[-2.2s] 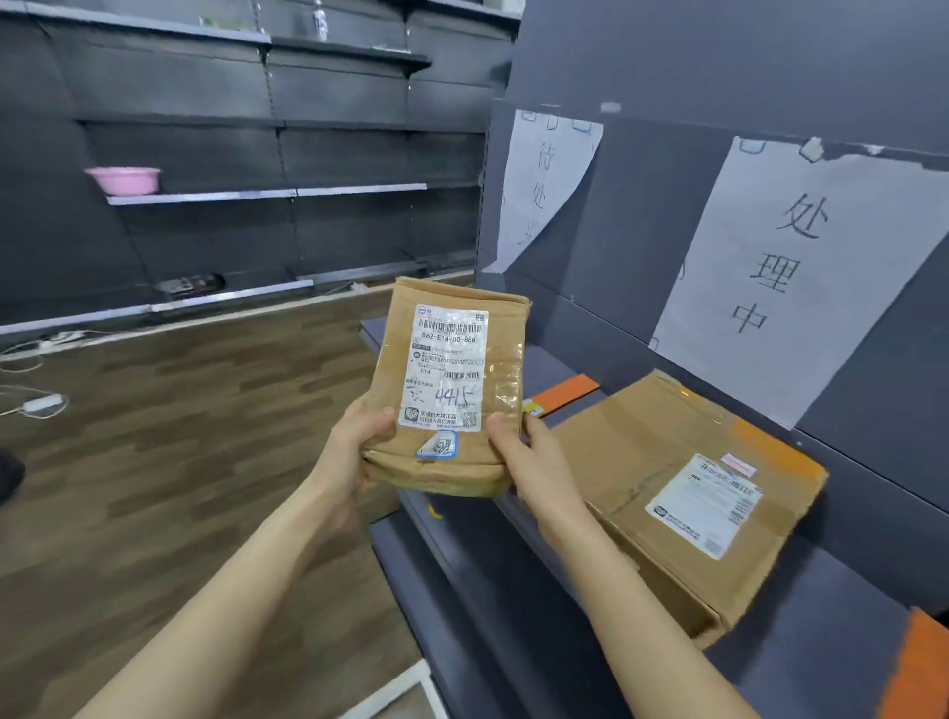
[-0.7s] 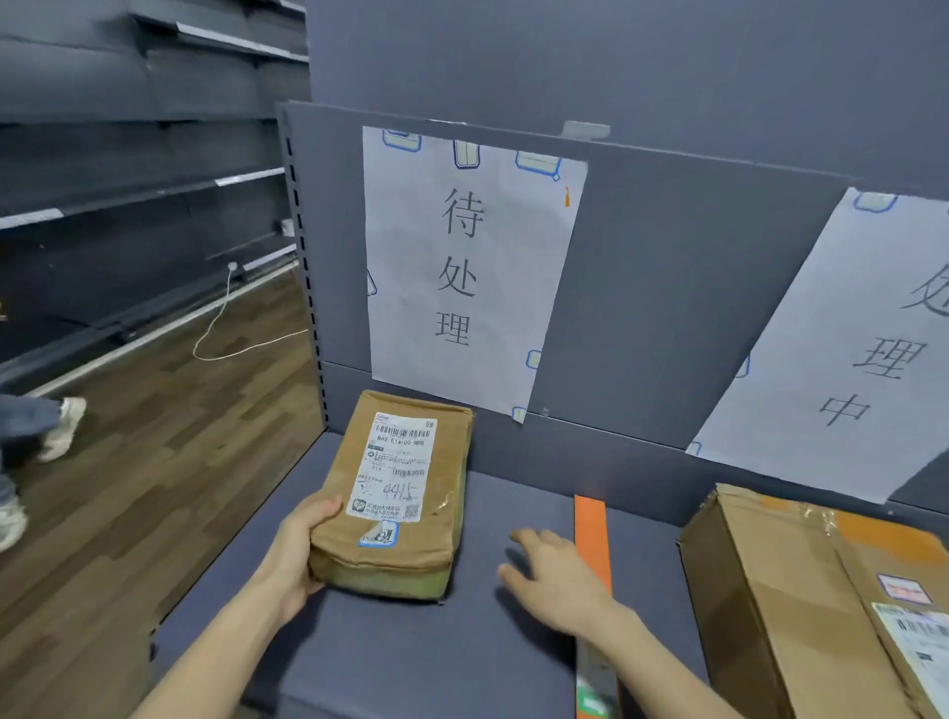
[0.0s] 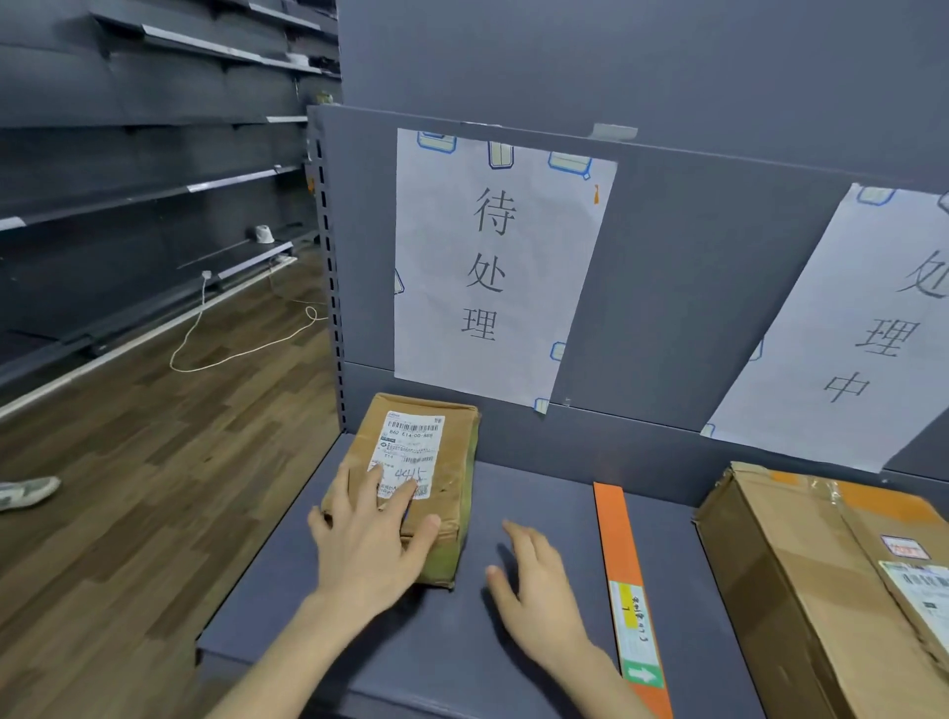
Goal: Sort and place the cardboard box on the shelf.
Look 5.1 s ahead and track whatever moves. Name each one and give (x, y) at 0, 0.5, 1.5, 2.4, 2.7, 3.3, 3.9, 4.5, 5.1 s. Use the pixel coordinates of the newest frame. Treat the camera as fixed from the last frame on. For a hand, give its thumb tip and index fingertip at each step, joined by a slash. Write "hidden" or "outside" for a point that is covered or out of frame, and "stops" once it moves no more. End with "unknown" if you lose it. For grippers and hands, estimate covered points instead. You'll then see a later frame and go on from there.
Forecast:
small brown cardboard box with white label and blue sticker: (414, 482) (402, 476) (385, 477) hidden hidden hidden hidden hidden hidden
left hand: (434, 515)/(414, 485) (414, 519)/(384, 487) (598, 519)/(568, 508) outside outside outside unknown
right hand: (488, 554)/(501, 509) (432, 538)/(430, 476) (687, 557)/(694, 537) outside outside unknown

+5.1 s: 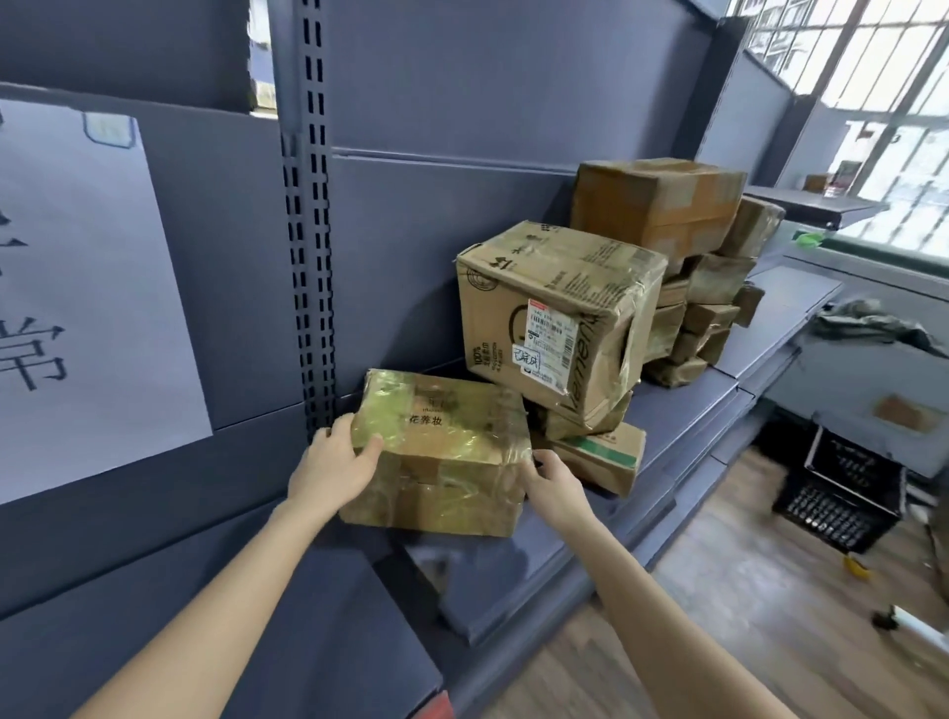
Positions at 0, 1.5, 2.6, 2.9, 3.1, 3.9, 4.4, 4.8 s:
yellow-green taped cardboard box with red stickers: (437, 452) (397, 464) (352, 534) (320, 548) (302, 576) outside outside outside
left hand: (378, 432)/(352, 408) (327, 542)/(303, 487) (198, 601)/(235, 598) (127, 665)/(227, 640) (112, 686)/(212, 674) unknown
right hand: (520, 452)/(518, 459) (528, 400)/(479, 464) (498, 445)/(440, 502) (456, 483)/(435, 496) (436, 509)/(408, 492) (206, 670)/(165, 646) outside outside

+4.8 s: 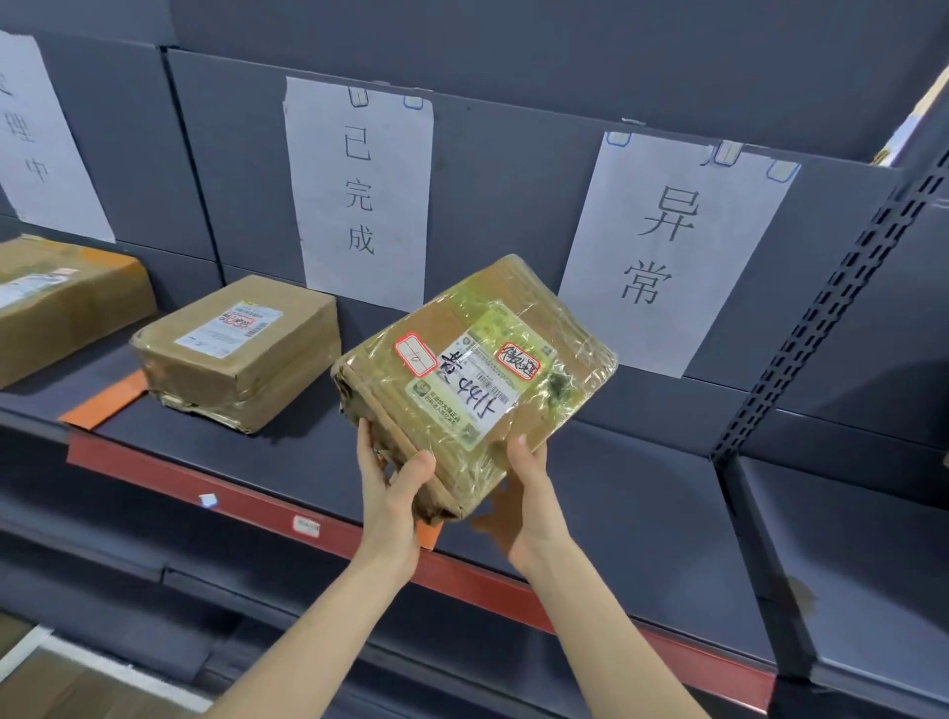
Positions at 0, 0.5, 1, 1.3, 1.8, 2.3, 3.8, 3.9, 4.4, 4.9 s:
yellow-green taped cardboard box with red stickers: (473, 385) (463, 391) (364, 385) (229, 367) outside outside outside outside outside outside
left hand: (438, 463)/(381, 402) (415, 463)/(369, 412) (250, 389)/(269, 384) (79, 400)/(139, 407) outside outside outside outside outside outside
right hand: (503, 428)/(502, 410) (484, 447)/(487, 412) (407, 437)/(407, 392) (285, 411)/(296, 377) outside/(28, 348) outside outside outside outside outside

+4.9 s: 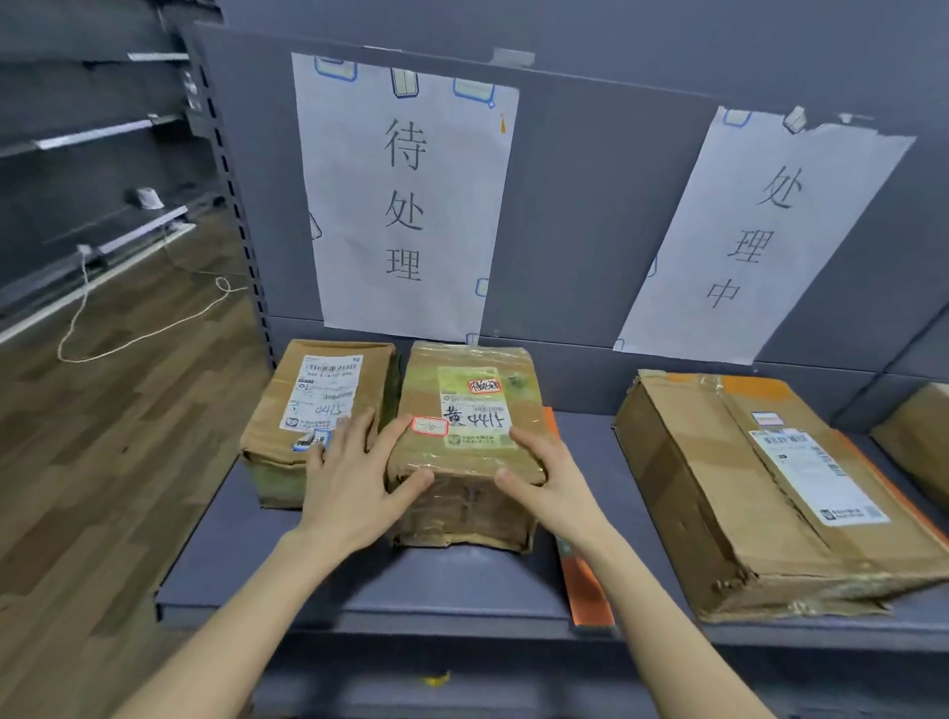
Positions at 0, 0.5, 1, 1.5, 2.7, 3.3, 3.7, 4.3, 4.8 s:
yellow-green taped cardboard box with red stickers: (467, 442) (459, 436) (454, 424) hidden hidden hidden hidden hidden hidden
left hand: (427, 469)/(408, 408) (448, 446)/(431, 417) (625, 469)/(584, 462) outside outside outside outside outside outside
right hand: (491, 470)/(504, 424) (471, 461)/(496, 416) (736, 494)/(739, 464) outside outside outside outside outside outside

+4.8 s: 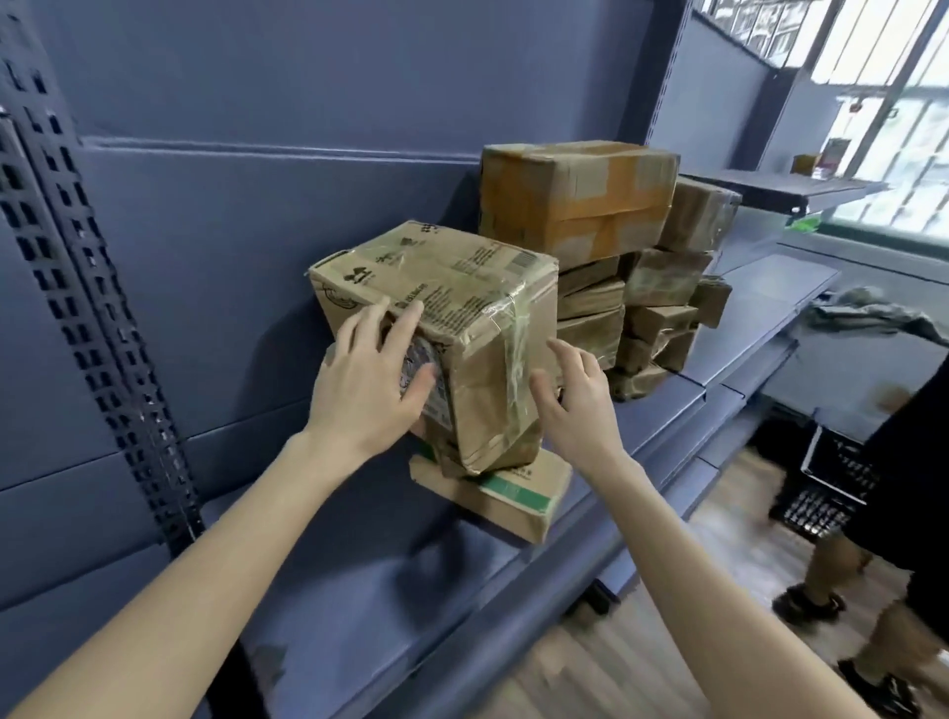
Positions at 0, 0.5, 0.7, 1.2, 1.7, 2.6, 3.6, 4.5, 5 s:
Kemeng printed cardboard box: (445, 338) (448, 336) (451, 336) (450, 339) (454, 335) (383, 334) (362, 370) (362, 402) (300, 472)
left hand: (428, 359)/(412, 296) (460, 349)/(429, 290) (460, 347)/(433, 289) (385, 269)/(347, 245) (358, 259)/(348, 261) (279, 304)/(272, 263) (308, 373)/(264, 324) (305, 558)/(286, 453) (209, 677)/(212, 536)
right hand: (535, 367)/(546, 336) (496, 335)/(544, 275) (502, 336)/(544, 271) (509, 313)/(560, 274) (522, 314)/(565, 286) (512, 274)/(476, 294) (488, 360)/(460, 318) (496, 378)/(466, 352) (430, 425)/(404, 393)

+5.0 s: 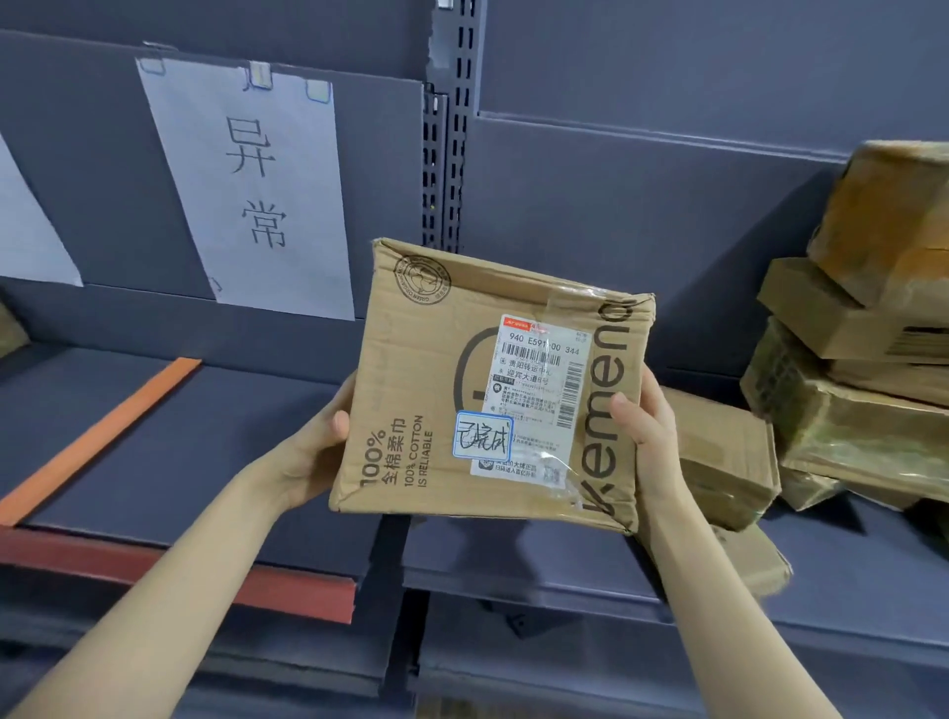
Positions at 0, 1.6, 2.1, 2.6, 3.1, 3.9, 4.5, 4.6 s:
Kemeng printed cardboard box: (494, 385) outside outside outside outside outside outside outside
left hand: (361, 428)/(416, 380) outside outside outside outside outside outside outside
right hand: (602, 398)/(596, 359) outside (43, 291)/(59, 262) (70, 307)/(78, 290) (16, 289)/(33, 288) outside outside outside

